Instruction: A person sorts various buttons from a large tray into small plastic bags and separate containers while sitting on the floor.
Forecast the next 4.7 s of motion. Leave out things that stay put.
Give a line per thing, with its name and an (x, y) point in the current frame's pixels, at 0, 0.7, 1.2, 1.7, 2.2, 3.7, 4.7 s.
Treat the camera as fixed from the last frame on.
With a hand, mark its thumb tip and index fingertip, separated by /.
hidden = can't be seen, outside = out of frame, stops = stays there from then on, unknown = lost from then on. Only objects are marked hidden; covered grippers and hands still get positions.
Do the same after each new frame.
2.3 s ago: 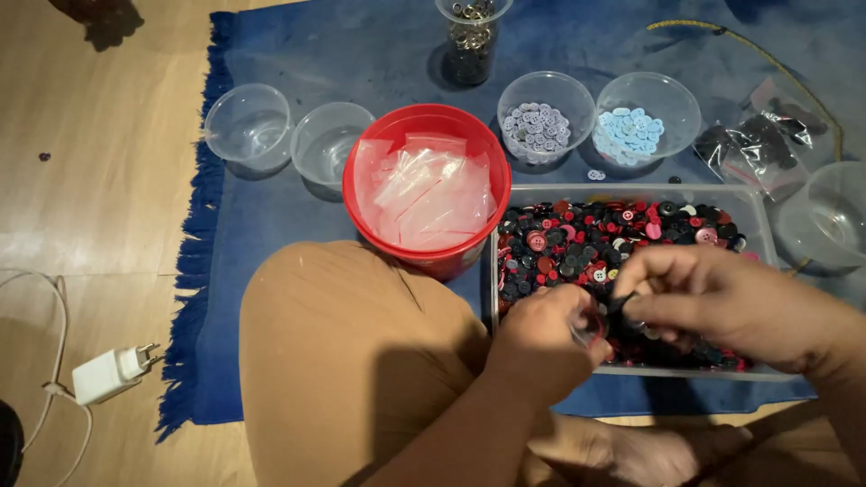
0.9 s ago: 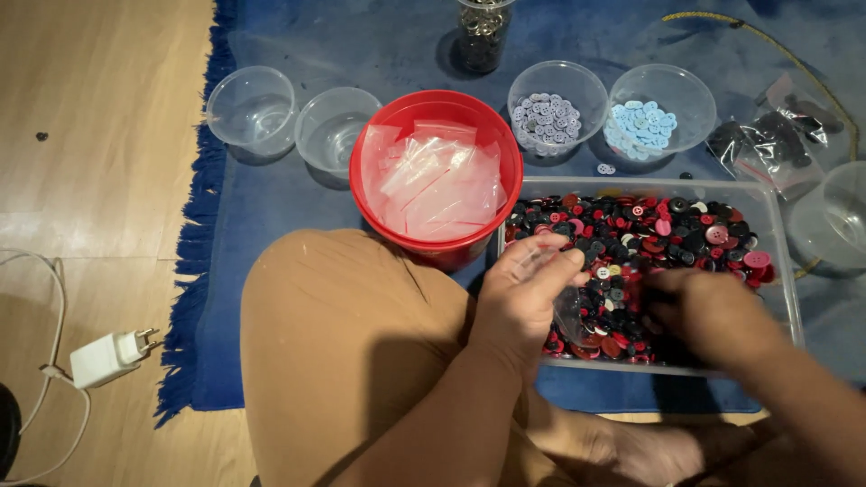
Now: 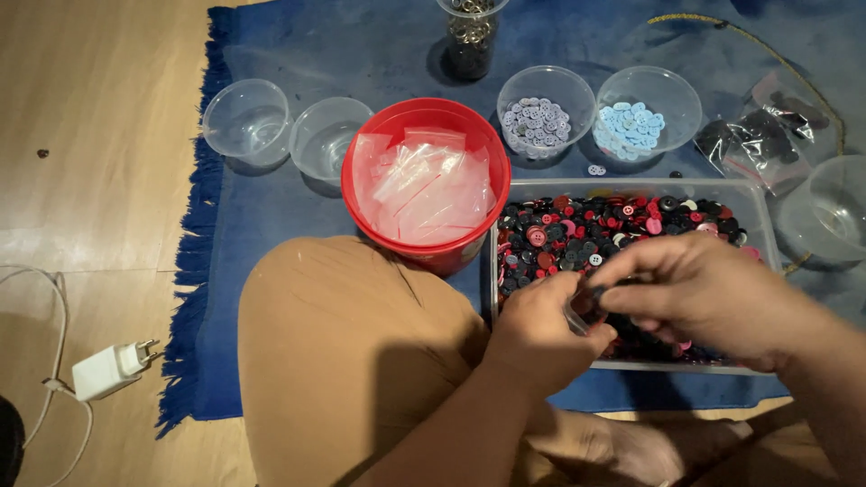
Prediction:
left hand: (603, 333)/(583, 314) (590, 333)/(582, 310) (600, 336)/(587, 301) (592, 335)/(581, 302) (592, 336)/(582, 303) (592, 342)/(585, 304) (577, 344)/(582, 320)
right hand: (614, 303)/(596, 298) (600, 301)/(585, 298) (640, 314)/(638, 279) (638, 288)/(636, 277) (670, 271)/(660, 266) (602, 332)/(603, 327) (594, 340)/(594, 341)

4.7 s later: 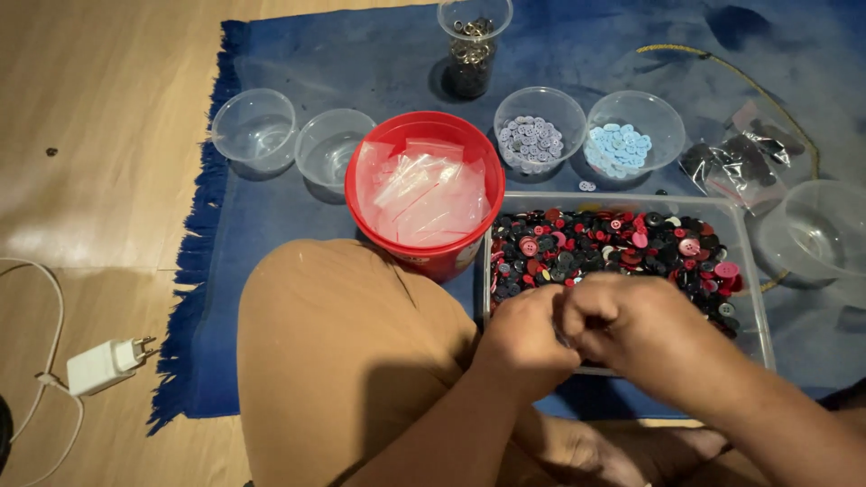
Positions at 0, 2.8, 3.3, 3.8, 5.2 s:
small clear zip bag of dark buttons: (562, 325) (779, 140) stops
left hand: (563, 349)/(568, 325) (574, 311)/(553, 287) (562, 267)/(557, 271) (450, 219)/(432, 206) (415, 168)/(412, 184)

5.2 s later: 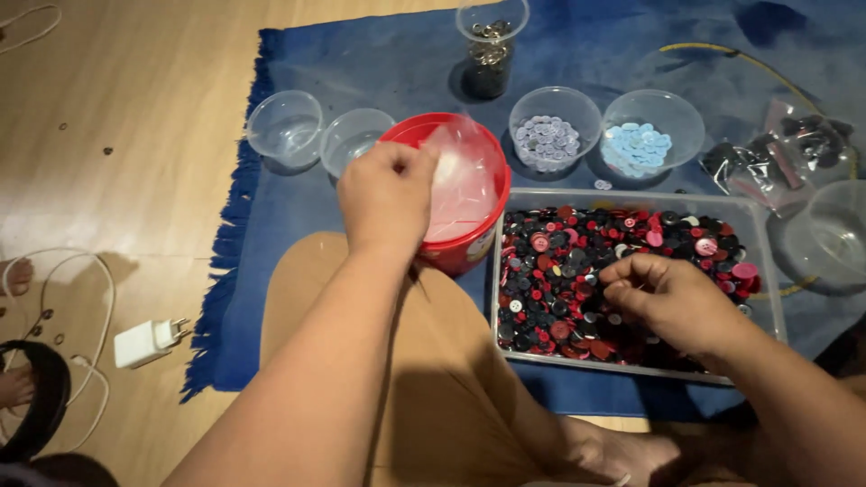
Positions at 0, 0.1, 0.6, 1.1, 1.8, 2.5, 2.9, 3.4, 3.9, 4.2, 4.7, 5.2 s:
small clear zip bag: hidden hidden hidden hidden hidden hidden (445, 135) (415, 111) (596, 267) (594, 308) (580, 319) (573, 322)
small clear zip bag: hidden hidden hidden hidden hidden hidden hidden hidden (651, 262) (647, 304) (667, 252) (684, 259)
left hand: (422, 154)/(420, 170) (395, 147)/(403, 157) (331, 136)/(348, 143) (423, 159)/(429, 137) (433, 193)/(445, 199) (447, 214)/(439, 209) (422, 128)/(424, 131) (369, 104)/(366, 64) (560, 231)/(577, 214) (577, 289)/(579, 269) (571, 308)/(576, 305) (569, 310)/(559, 315)
right hand: (614, 293)/(602, 285) (611, 290)/(599, 284) (608, 301)/(596, 296) (642, 310)/(628, 303) (634, 318)/(619, 306) (633, 324)/(618, 313) (625, 321)/(612, 314) (629, 317)/(616, 309) (653, 261)/(592, 279) (626, 311)/(620, 312) (686, 260)/(670, 255) (628, 296)/(622, 260)

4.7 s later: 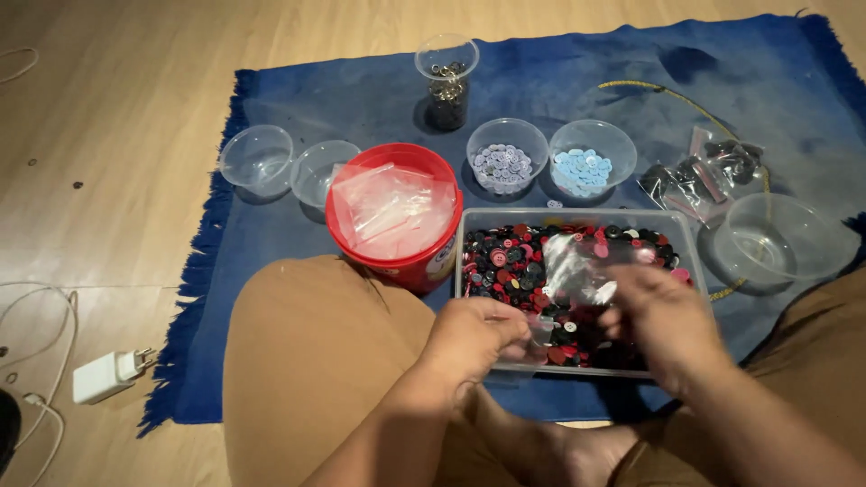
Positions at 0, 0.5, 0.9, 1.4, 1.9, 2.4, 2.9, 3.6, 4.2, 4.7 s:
small clear zip bag: (528, 338) (521, 341) (517, 326) (525, 328) (498, 292) (495, 301) (494, 304) (497, 308) stops
left hand: (519, 328)/(525, 325) (517, 329)/(508, 335) (515, 332)/(512, 309) (530, 344)/(531, 305) (511, 305)/(499, 274) (501, 315)/(490, 276) (501, 315)/(491, 286) (505, 323)/(499, 294) (507, 327)/(502, 304) (508, 330)/(502, 297)
right hand: (618, 281)/(606, 277) (566, 314)/(561, 282) (538, 333)/(537, 338) (530, 347)/(549, 356) (536, 323)/(522, 285) (579, 322)/(560, 295) (611, 295)/(603, 281) (613, 289)/(608, 286) (577, 321)/(566, 302) (612, 294)/(605, 289)

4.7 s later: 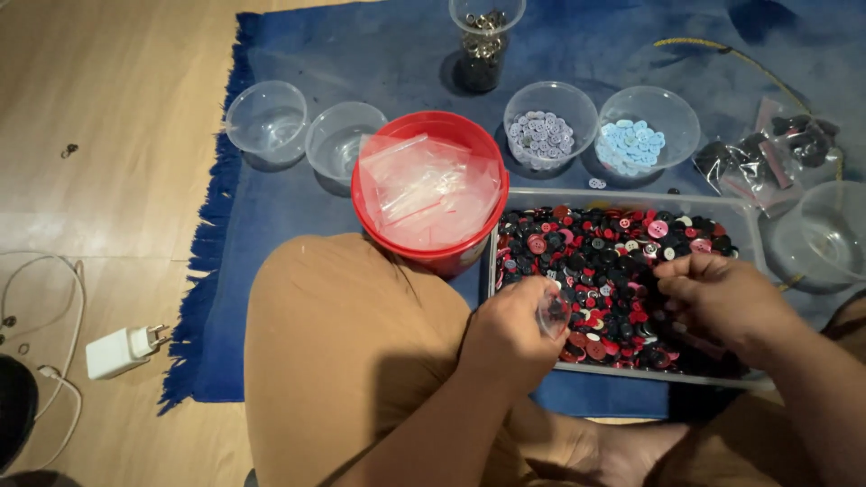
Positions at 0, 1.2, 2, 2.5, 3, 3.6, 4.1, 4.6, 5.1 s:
small clear zip bag: (552, 311) (560, 315) (562, 315) (566, 324) (563, 323) (561, 318) (581, 291) (572, 308) (567, 310)
left hand: (561, 329)/(555, 293) (567, 335)/(560, 299) (570, 337)/(561, 305) (569, 342)/(564, 312) (564, 335)/(556, 314) (575, 334)/(562, 309) (596, 312)/(581, 287) (583, 326)/(570, 288) (580, 328)/(565, 300)
right hand: (667, 285)/(659, 279) (620, 328)/(618, 317) (627, 311)/(625, 309) (661, 293)/(633, 290) (591, 328)/(565, 318) (654, 281)/(656, 271) (635, 276)/(628, 276) (668, 271)/(641, 268) (592, 308)/(575, 304)

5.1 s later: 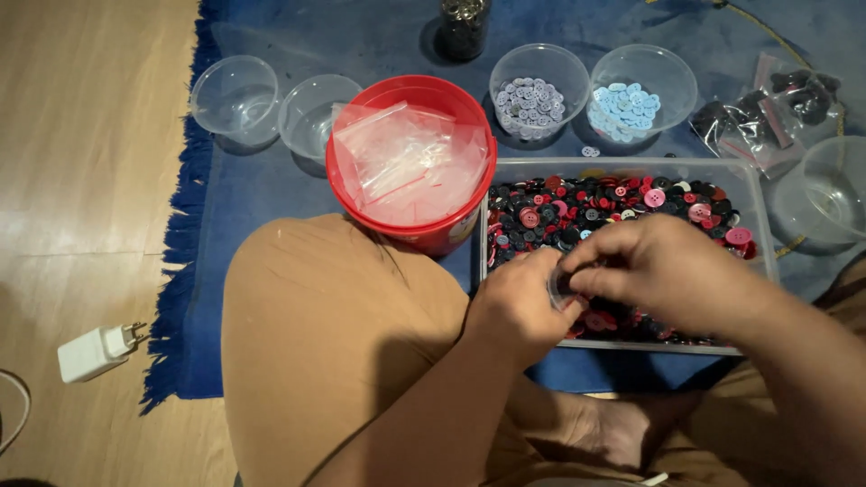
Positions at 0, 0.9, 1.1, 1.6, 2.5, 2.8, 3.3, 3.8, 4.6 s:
small clear zip bag: (560, 285) (549, 270) (540, 268) (532, 263) (537, 270) (541, 273) (553, 280) (538, 268) (544, 269)
left hand: (574, 304)/(558, 276) (560, 280)/(552, 265) (551, 278)/(542, 261) (544, 272)/(535, 257) (548, 283)/(539, 266) (551, 285)/(540, 274) (563, 303)/(550, 277) (551, 282)/(537, 259) (554, 287)/(542, 265)
right hand: (586, 283)/(568, 280) (620, 282)/(602, 273) (658, 258)/(634, 262) (608, 296)/(558, 269) (584, 264)/(574, 248) (580, 261)/(575, 253) (597, 257)/(588, 249) (596, 234)/(583, 224) (684, 235)/(656, 234)

